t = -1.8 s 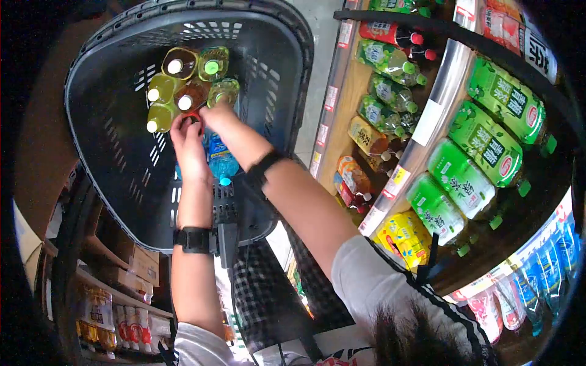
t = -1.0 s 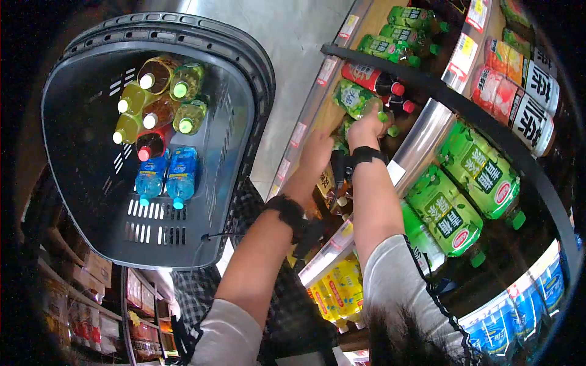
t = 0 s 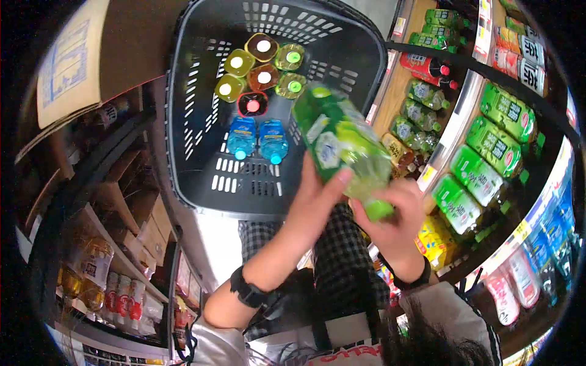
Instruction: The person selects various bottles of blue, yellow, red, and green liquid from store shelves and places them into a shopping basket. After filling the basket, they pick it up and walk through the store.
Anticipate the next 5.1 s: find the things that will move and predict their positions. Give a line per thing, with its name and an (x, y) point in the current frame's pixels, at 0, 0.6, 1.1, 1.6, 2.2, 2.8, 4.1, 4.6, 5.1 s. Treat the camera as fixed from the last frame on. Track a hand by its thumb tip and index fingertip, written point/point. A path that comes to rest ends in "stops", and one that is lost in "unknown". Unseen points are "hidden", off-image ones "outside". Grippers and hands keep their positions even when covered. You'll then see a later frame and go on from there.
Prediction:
black plastic shopping basket: (270, 110) (270, 110) (260, 106) (267, 106) (275, 129) (268, 135) stops
small green drink bottle: (341, 145) (282, 117) (282, 110) (297, 130) stops
red-labelled iced tea bottle: hidden hidden hidden (397, 278) (397, 278) (397, 278) (291, 226) (239, 148) (237, 131)
left hand: (345, 170)/(326, 145) (264, 163)/(267, 153) (269, 203)/(269, 190) (294, 226)/(298, 202) (286, 228)/(304, 213) (330, 254)/(351, 246) (287, 232)/(306, 218) (230, 171)/(228, 152) (235, 161)/(231, 148)
right hand: (357, 205)/(377, 194) (286, 127)/(289, 121) (280, 131)/(290, 114) (316, 193)/(336, 185) (320, 212)/(332, 202) (369, 287)/(372, 287) (300, 252)/(319, 243) (228, 161)/(236, 154) (226, 155)/(241, 139)

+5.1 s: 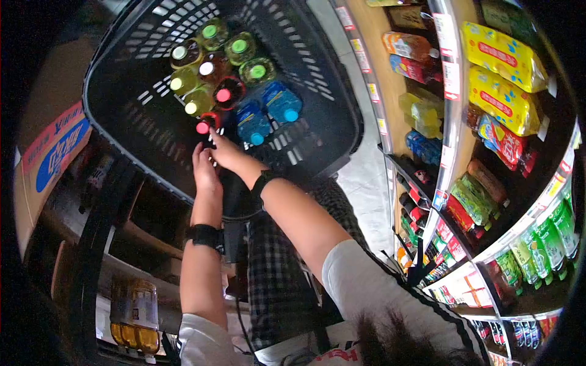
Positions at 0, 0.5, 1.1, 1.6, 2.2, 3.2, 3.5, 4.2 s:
red and blue iced tea bottle: (499, 137) (499, 137) (500, 149) (438, 184) (250, 141) (231, 142) stops
left hand: (205, 148)/(202, 141) (395, 135)/(401, 110) (492, 168)/(512, 148) (439, 204)/(462, 174) (245, 156)/(236, 125) (224, 159)/(226, 145) (231, 149)/(228, 136) (482, 136)/(497, 112)
right hand: (205, 149)/(210, 126) (446, 155)/(446, 148) (516, 165)/(527, 169) (454, 221)/(484, 225) (250, 156)/(257, 145) (230, 145)/(227, 146) (231, 155)/(228, 149) (533, 124)/(543, 128)

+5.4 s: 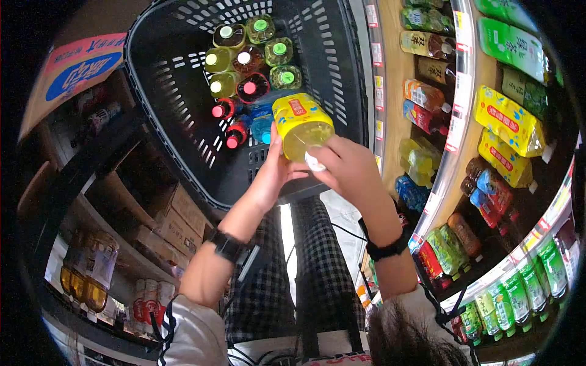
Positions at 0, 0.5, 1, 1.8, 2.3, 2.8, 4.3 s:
large yellow pear drink bottle: (303, 126) (276, 108) (276, 101) (294, 94) stops
large yellow pear drink bottle: (510, 120) (510, 120) (510, 120) (511, 125) (511, 136) (390, 171) (243, 93)
left hand: (281, 135)/(290, 126) (270, 126)/(261, 117) (266, 123)/(261, 113) (505, 154)/(524, 125) (499, 174)/(512, 129) (379, 233)/(362, 173) (266, 107)/(255, 90)
right hand: (317, 171)/(319, 155) (279, 124)/(278, 111) (281, 120)/(288, 95) (543, 149)/(551, 152) (529, 148)/(542, 155) (405, 231)/(433, 225) (286, 94)/(285, 81)

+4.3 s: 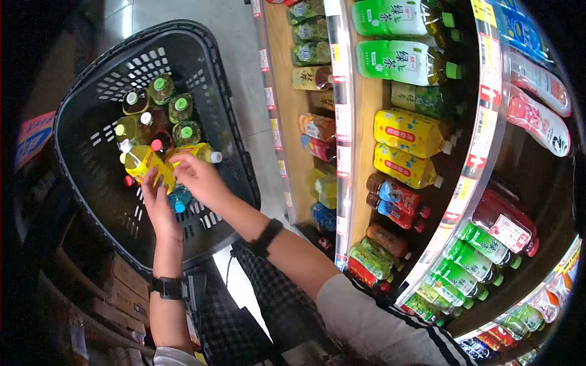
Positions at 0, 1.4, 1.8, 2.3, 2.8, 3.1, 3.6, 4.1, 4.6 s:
large green-and-white tea bottle: (403, 62) (310, 171) (169, 206) (116, 126) (124, 121) stops
large green-and-white tea bottle: (398, 16) (398, 16) (398, 16) (398, 16) (398, 16) (398, 16) (400, 16) (372, 81) (192, 175)
left hand: (165, 185)/(154, 169) (268, 143)/(306, 134) (143, 197)/(151, 186) (111, 149)/(107, 142) (135, 145)/(135, 131) (195, 115)/(199, 103) (376, 38)/(369, 27) (348, 45)/(371, 50) (174, 176)/(148, 165)
right hand: (178, 171)/(176, 157) (306, 217)/(358, 186) (178, 256)/(186, 199) (122, 145)/(125, 134) (149, 142)/(150, 139) (227, 118)/(221, 113) (411, 14)/(445, 22) (375, 108)/(412, 87) (207, 219)/(218, 175)

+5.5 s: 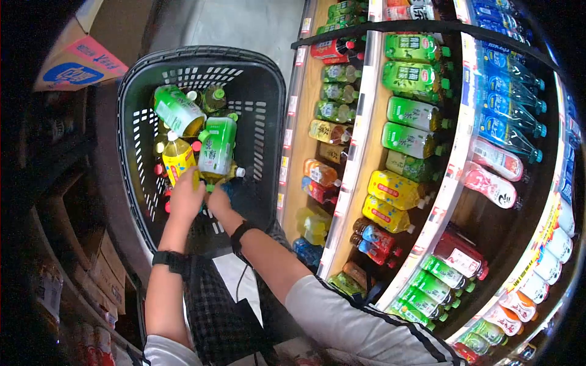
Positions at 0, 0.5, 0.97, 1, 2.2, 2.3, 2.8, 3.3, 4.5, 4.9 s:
large green plum tea bottle: (414, 79) (414, 79) (414, 77) (414, 78) (209, 211) (198, 207) (183, 193) (189, 195) (180, 196) (180, 196)
large green plum tea bottle: (414, 48) (414, 48) (414, 48) (414, 48) (414, 48) (414, 48) (414, 48) (414, 48) (411, 53) (373, 95)
left hand: (202, 184)/(196, 168) (291, 112)/(291, 103) (404, 93)/(396, 82) (407, 92)/(398, 81) (197, 196)/(198, 205) (191, 193)/(183, 208) (180, 181)/(163, 198) (182, 173)/(168, 167) (410, 48)/(409, 55) (372, 69)/(384, 77)
right hand: (205, 192)/(210, 187) (348, 101)/(349, 95) (430, 74)/(450, 84) (432, 75)/(450, 83) (235, 223)/(237, 205) (224, 220)/(223, 201) (204, 204)/(205, 187) (220, 210)/(221, 201) (420, 51)/(439, 57) (381, 104)/(403, 100)

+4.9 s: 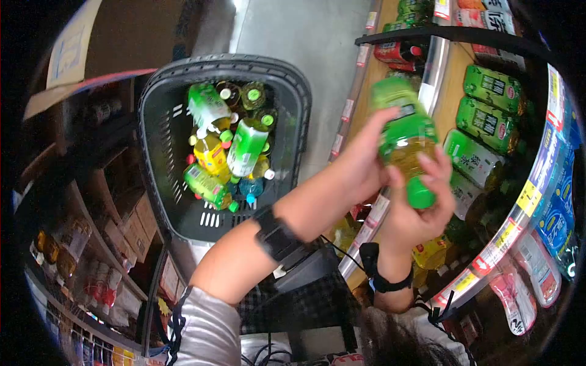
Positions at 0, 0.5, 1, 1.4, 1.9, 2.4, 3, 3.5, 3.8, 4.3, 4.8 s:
large green plum tea bottle: (406, 137) (244, 200) (240, 175) (249, 181) (249, 181) hidden hidden hidden hidden hidden hidden
left hand: (393, 108)/(416, 120) (232, 203)/(220, 194) (243, 204)/(224, 183) (170, 267)/(171, 253) outside outside outside outside outside outside (188, 251)/(188, 240)
right hand: (389, 169)/(422, 174) (244, 238)/(259, 209) (247, 209)/(255, 194) (240, 245)/(248, 231) (285, 352)/(289, 346) outside outside outside outside outside (274, 327)/(275, 320)

